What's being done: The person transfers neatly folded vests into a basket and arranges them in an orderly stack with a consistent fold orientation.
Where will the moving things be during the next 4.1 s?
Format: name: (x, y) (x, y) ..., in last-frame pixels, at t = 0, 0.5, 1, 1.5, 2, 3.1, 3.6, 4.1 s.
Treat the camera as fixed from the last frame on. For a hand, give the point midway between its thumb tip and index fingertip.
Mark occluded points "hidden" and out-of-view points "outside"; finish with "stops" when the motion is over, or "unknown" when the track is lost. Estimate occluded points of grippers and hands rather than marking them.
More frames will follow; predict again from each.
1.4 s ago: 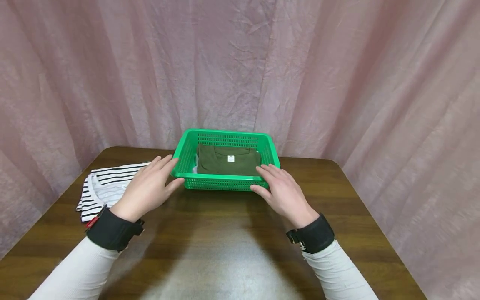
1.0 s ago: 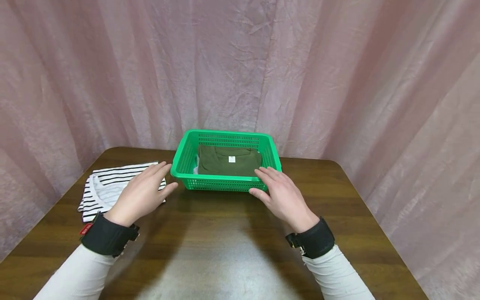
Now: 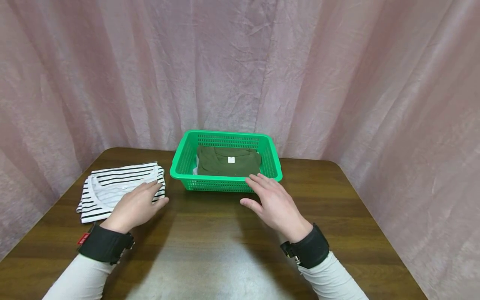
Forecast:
folded black-and-white striped vest: (121, 190) (121, 190) (121, 190) (121, 190) (121, 190) (122, 192) (123, 195) (125, 200)
left hand: (164, 192) (160, 194) (158, 195) (158, 199) (157, 202) (154, 210) (153, 213) (158, 217)
right hand: (242, 191) (231, 199) (222, 209) (219, 214) (218, 217) (204, 221) (194, 222) (189, 223)

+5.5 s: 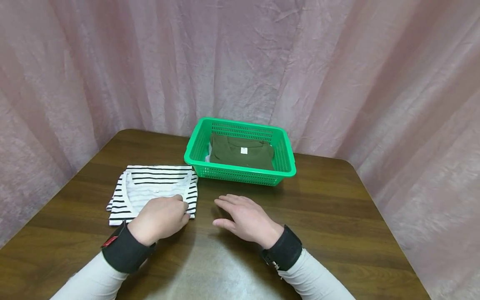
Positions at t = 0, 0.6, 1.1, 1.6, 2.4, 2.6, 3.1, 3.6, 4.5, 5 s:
folded black-and-white striped vest: (154, 193) (156, 194) (157, 196) (159, 197) (159, 201) (160, 203) (166, 208) (175, 211) (192, 213) (202, 215)
left hand: (184, 217) (186, 216) (170, 189) (159, 190) (154, 203) (154, 204) (161, 207) (171, 210) (188, 214) (199, 216)
right hand: (213, 211) (213, 212) (205, 212) (186, 216) (185, 224) (186, 227) (191, 233) (199, 237) (218, 239) (229, 240)

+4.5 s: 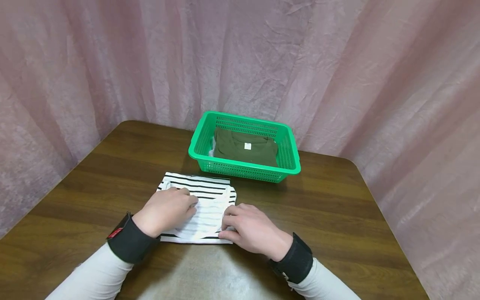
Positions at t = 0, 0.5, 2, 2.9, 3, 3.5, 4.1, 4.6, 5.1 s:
folded black-and-white striped vest: (196, 208) (206, 209) (227, 213) stops
left hand: (192, 208) (203, 210) (223, 215) (200, 190) (196, 190) (188, 199) (191, 205) stops
right hand: (221, 234) (233, 235) (250, 236) (260, 217) (262, 215) (266, 217) (260, 215) (259, 219) (258, 219)

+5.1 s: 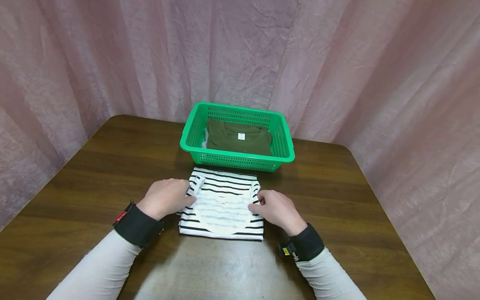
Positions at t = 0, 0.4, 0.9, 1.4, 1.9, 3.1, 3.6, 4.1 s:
folded black-and-white striped vest: (222, 203) (222, 204) (223, 205) (223, 205) (225, 206) (229, 205) stops
left hand: (188, 199) (190, 198) (191, 199) (191, 200) (193, 201) (196, 197) stops
right hand: (254, 208) (252, 207) (250, 207) (250, 207) (253, 205) (256, 199) (258, 198) (260, 197)

